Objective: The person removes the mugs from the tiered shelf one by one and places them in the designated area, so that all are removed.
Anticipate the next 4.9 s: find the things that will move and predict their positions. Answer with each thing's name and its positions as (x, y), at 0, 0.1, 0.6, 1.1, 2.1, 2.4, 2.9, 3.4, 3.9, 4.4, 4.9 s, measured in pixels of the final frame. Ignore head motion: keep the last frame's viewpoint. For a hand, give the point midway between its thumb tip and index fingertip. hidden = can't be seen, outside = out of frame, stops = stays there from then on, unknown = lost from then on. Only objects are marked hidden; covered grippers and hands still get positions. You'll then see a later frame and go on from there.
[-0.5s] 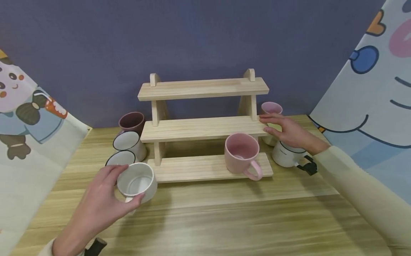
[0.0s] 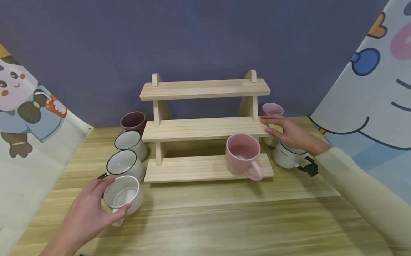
large pink mug: (243, 154) (243, 154) (243, 154) (243, 154) (243, 154) (243, 154) (243, 154) (244, 154) (255, 158) (308, 174) (307, 179)
left hand: (120, 194) (120, 196) (120, 198) (120, 197) (123, 176) (141, 149) (150, 140) stops

